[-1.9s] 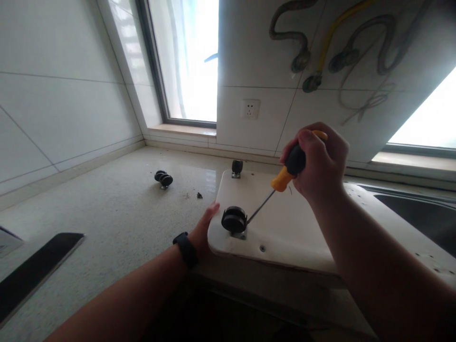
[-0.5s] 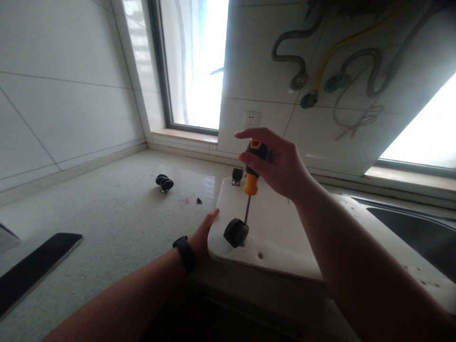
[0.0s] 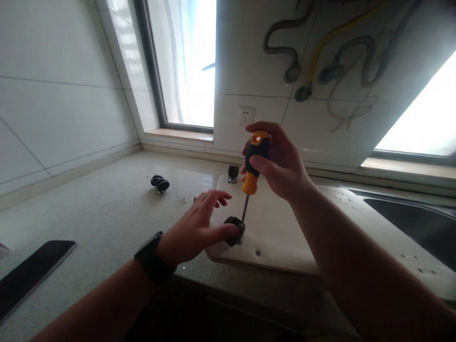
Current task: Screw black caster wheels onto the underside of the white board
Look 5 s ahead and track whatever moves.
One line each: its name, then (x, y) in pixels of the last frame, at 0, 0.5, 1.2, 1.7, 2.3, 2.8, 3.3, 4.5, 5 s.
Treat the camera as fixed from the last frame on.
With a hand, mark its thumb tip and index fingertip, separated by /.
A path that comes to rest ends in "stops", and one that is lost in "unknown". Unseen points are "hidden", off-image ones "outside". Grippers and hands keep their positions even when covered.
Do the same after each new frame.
black caster wheel: (234, 230) (233, 222) (233, 220) (230, 225) stops
left hand: (233, 221)/(232, 202) (228, 227)/(237, 209) (237, 237)/(239, 211) (238, 239)/(227, 216) (206, 208)/(212, 207) (216, 210)/(222, 221) (215, 211)/(217, 224) stops
right hand: (250, 162)/(249, 132) (265, 159)/(252, 129) (262, 155)/(253, 131) (255, 159)/(255, 130) (255, 168)/(256, 135) (257, 171)/(255, 134) (256, 170)/(254, 135) (258, 170)/(252, 133) (271, 164)/(250, 131)

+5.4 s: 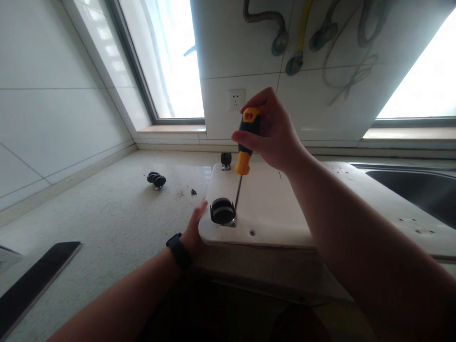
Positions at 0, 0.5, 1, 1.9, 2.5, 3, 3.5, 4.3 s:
orange and black screwdriver: (244, 156) (230, 161) (239, 157) (236, 157) (242, 156) (245, 153) (246, 155) (248, 157)
left hand: (210, 199)/(212, 212) (212, 199)/(223, 205) (212, 199)/(223, 202) (209, 199)/(222, 209) (210, 198)/(223, 206) (201, 184)/(204, 180) (250, 191)/(245, 186) (250, 190)/(245, 189)
right hand: (231, 139)/(245, 114) (238, 144)/(213, 104) (235, 150)/(238, 112) (246, 128)/(222, 107) (231, 141)/(232, 113) (250, 138)/(236, 108) (236, 131)/(249, 115) (232, 144)/(245, 115)

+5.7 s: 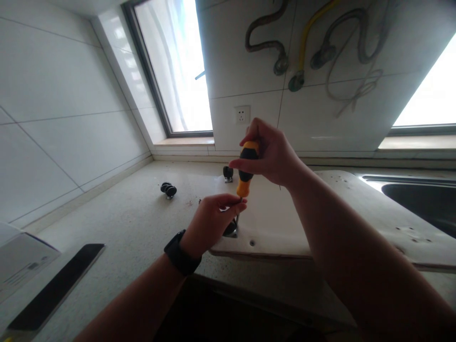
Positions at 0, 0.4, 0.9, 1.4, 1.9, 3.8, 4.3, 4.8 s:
orange and black screwdriver: (244, 181) (240, 182) (239, 182) (237, 181) (234, 180) hidden (450, 333) outside
white board: (286, 212) (286, 212) (286, 212) (286, 212) (286, 212) (307, 213) (296, 222) (278, 232)
black caster wheel: (230, 227) (230, 227) (230, 227) (230, 227) (230, 227) (223, 221) (207, 209) (192, 190)
left hand: (248, 205)/(248, 203) (244, 204)/(249, 205) (246, 206)/(242, 210) (245, 206)/(245, 206) (244, 204)/(243, 206) (209, 259)/(219, 244) (213, 250)/(216, 236) (211, 259)/(208, 234)
right hand: (231, 168)/(248, 148) (249, 174)/(227, 146) (230, 171)/(226, 153) (235, 173)/(231, 145) (225, 172)/(224, 146) unknown

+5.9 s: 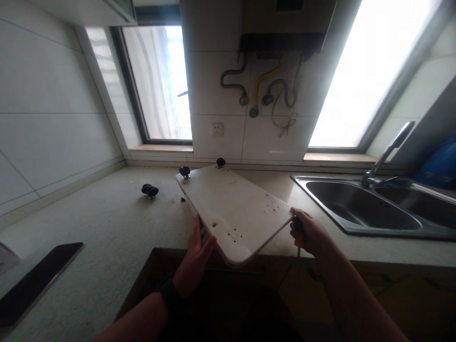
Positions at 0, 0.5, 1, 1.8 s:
orange and black screwdriver: (299, 239) (309, 272) (309, 274) (292, 252)
black caster wheel: (185, 172) (206, 167) (213, 166) (215, 162)
right hand: (289, 209)/(294, 215) (296, 236)/(299, 237) (289, 259)/(294, 234) (276, 236)/(283, 222)

